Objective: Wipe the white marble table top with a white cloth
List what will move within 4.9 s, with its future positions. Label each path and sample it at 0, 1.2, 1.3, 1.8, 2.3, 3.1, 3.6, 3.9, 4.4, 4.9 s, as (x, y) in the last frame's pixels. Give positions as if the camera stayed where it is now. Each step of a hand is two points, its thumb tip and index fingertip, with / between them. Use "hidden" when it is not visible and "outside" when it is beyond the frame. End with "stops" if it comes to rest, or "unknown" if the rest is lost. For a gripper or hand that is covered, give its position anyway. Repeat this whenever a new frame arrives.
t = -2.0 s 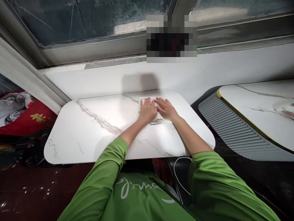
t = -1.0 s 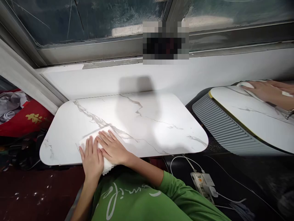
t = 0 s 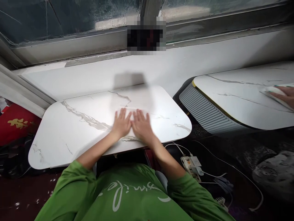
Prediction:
folded white cloth: (132, 125) (156, 100) (157, 97) (119, 101) (89, 116) (166, 126) (151, 96) (151, 101) (147, 131) (130, 104)
left hand: (131, 121)/(131, 112) (154, 96)/(154, 90) (153, 94)/(153, 89) (116, 97)/(116, 91) (87, 114)/(85, 107) (168, 124)/(164, 112) (152, 93)/(150, 87) (150, 99)/(149, 92) (149, 133)/(148, 121) (129, 102)/(129, 95)
right hand: (132, 120)/(133, 112) (156, 96)/(156, 90) (156, 94)/(157, 88) (118, 96)/(119, 90) (88, 112)/(84, 106) (168, 121)/(162, 112) (154, 92)/(150, 87) (152, 97)/(148, 92) (149, 130)/(146, 117) (131, 100)/(129, 94)

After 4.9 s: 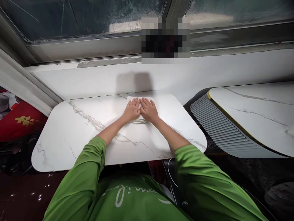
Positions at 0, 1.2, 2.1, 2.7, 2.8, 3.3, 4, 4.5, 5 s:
folded white cloth: (140, 110) (125, 141) (113, 106) (111, 156) (110, 156) (105, 111) (134, 132) (138, 134) (138, 105)
left hand: (139, 109)/(139, 101) (125, 137)/(124, 127) (111, 101)/(111, 96) (108, 151)/(110, 137) (108, 151)/(111, 138) (104, 105)/(104, 100) (133, 128)/(129, 117) (137, 132)/(135, 121) (138, 102)/(137, 94)
right hand: (142, 107)/(140, 100) (126, 137)/(124, 127) (112, 101)/(111, 97) (111, 152)/(108, 140) (110, 153)/(108, 141) (105, 107)/(105, 101) (134, 127)/(129, 119) (136, 129)/(132, 120) (139, 100)/(136, 93)

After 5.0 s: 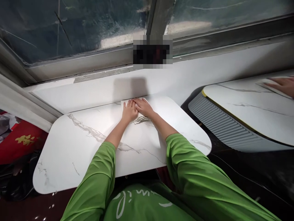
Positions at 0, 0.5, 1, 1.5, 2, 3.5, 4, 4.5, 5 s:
folded white cloth: (137, 111) (149, 130) (165, 140) (154, 112) (175, 137) (163, 112) (162, 146) (148, 115) (143, 130)
left hand: (137, 108)/(135, 101) (150, 127)/(145, 117) (166, 137)/(160, 125) (155, 110)/(152, 103) (175, 132)/(169, 120) (163, 110)/(161, 103) (164, 147)/(160, 134) (147, 112)/(146, 105) (144, 125)/(142, 115)
right hand: (138, 106)/(134, 100) (149, 124)/(144, 116) (164, 132)/(156, 124) (155, 107)/(150, 103) (174, 128)/(167, 119) (164, 108)/(160, 102) (164, 144)/(158, 131) (148, 109)/(145, 104) (144, 122)/(141, 114)

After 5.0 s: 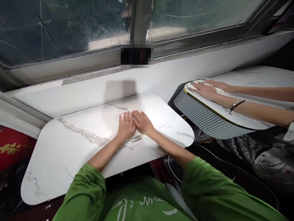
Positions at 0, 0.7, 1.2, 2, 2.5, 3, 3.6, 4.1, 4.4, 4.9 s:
folded white cloth: (134, 128) (126, 134) (117, 115) (117, 140) (100, 131) (103, 117) (128, 145) (119, 115) (132, 119) (144, 124)
left hand: (134, 123)/(132, 114) (125, 129)/(125, 120) (116, 111)/(115, 105) (115, 138)/(115, 128) (97, 126)/(98, 120) (100, 113)/(100, 108) (127, 143)/(124, 131) (117, 112)/(117, 105) (131, 116)/(127, 109) (145, 120)/(141, 110)
right hand: (135, 119)/(131, 113) (126, 126)/(124, 119) (117, 109)/(114, 105) (118, 134)/(111, 128) (99, 129)/(96, 120) (103, 114)/(100, 108) (128, 141)/(120, 130) (119, 110)/(116, 104) (131, 114)/(127, 109) (143, 115)/(137, 110)

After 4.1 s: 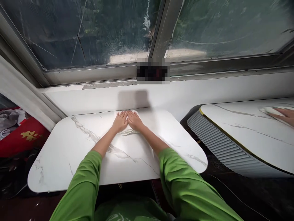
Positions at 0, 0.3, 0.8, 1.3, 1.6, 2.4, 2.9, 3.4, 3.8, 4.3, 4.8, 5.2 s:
folded white cloth: (127, 123) (140, 130) (151, 137) (166, 134) (180, 142) (168, 133) (165, 152) (139, 120) (139, 143) (134, 156) (119, 122) (117, 138)
left hand: (127, 120)/(127, 113) (140, 127)/(137, 119) (154, 134)/(151, 123) (167, 130)/(163, 121) (181, 139)/(176, 128) (169, 130)/(168, 121) (166, 150)/(164, 138) (140, 117)/(140, 111) (139, 140)/(139, 129) (133, 149)/(134, 138) (118, 117)/(119, 112) (117, 136)/(117, 127)
right hand: (128, 118)/(127, 112) (140, 125)/(136, 118) (152, 128)/(147, 121) (166, 127)/(159, 120) (180, 135)/(171, 126) (169, 127)/(164, 119) (165, 147)/(160, 135) (141, 116)/(138, 111) (140, 138)/(136, 129) (134, 147)/(130, 136) (120, 116)/(118, 111) (118, 132)/(116, 125)

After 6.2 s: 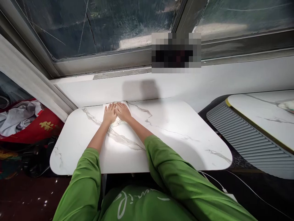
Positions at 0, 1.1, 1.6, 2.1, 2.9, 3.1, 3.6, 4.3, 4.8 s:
folded white cloth: (116, 114) (137, 113) (157, 153) (158, 132) (201, 145) (203, 139) (181, 111) (182, 154) (159, 115)
left hand: (116, 109)/(115, 104) (137, 109)/(136, 103) (158, 147)/(156, 134) (163, 132)/(160, 119) (211, 145)/(203, 127) (209, 138)/(204, 121) (185, 110)/(182, 100) (185, 154)/(183, 139) (161, 110)/(161, 104)
right hand: (116, 108)/(115, 104) (138, 107)/(136, 103) (158, 138)/(150, 132) (161, 119)/(156, 115) (208, 135)/(199, 125) (209, 129)/(201, 118) (185, 103)/(180, 99) (184, 147)/(180, 134) (163, 108)/(161, 104)

